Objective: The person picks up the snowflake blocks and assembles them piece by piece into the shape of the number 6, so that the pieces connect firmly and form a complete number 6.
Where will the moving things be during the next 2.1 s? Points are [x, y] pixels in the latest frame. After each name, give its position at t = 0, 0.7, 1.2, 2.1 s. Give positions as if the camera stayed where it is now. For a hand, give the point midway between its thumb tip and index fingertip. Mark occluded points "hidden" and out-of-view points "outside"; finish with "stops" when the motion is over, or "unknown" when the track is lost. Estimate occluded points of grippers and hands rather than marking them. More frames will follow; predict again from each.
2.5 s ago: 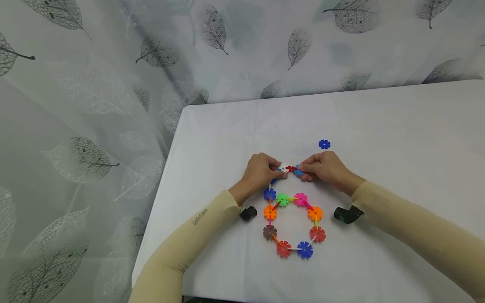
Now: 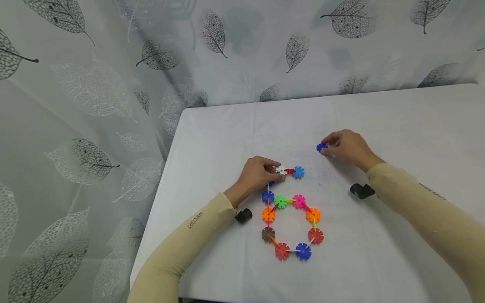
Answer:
dark blue snowflake block: [322, 147] [317, 160] [311, 169] [307, 169]
right hand: [325, 148] [322, 160] [316, 170] [311, 171]

